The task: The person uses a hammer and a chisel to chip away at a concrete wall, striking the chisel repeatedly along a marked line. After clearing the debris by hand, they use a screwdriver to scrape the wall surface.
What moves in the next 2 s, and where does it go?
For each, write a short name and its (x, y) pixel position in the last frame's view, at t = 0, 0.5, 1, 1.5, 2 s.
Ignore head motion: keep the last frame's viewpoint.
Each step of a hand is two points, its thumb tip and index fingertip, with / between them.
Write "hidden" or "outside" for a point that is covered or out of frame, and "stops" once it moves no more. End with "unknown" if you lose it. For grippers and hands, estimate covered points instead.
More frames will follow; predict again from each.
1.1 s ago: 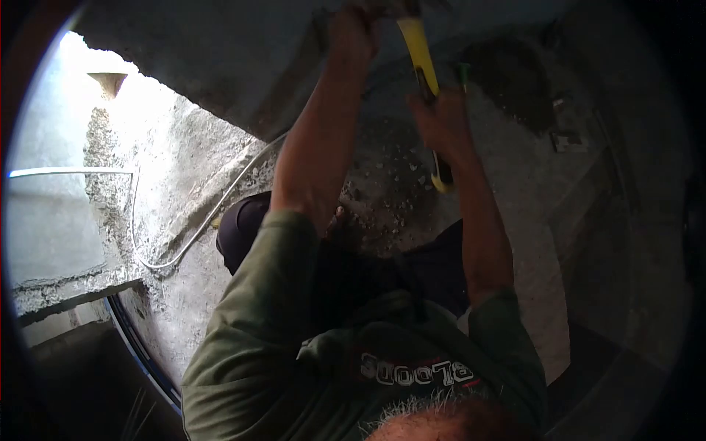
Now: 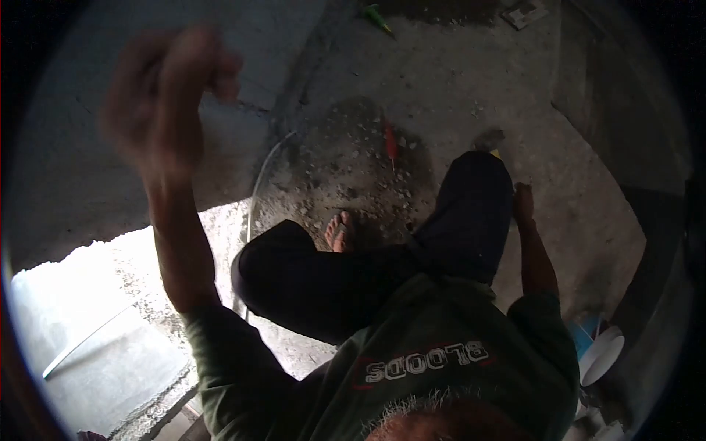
left hand: (191, 50)/(214, 48) (190, 290)/(171, 239) (188, 95)/(172, 78) (145, 51)/(118, 40) (169, 60)/(135, 29)
right hand: (510, 186)/(517, 184) (519, 137)/(522, 130) (481, 106)/(484, 94) (435, 86)/(438, 75) (393, 49)/(395, 45)

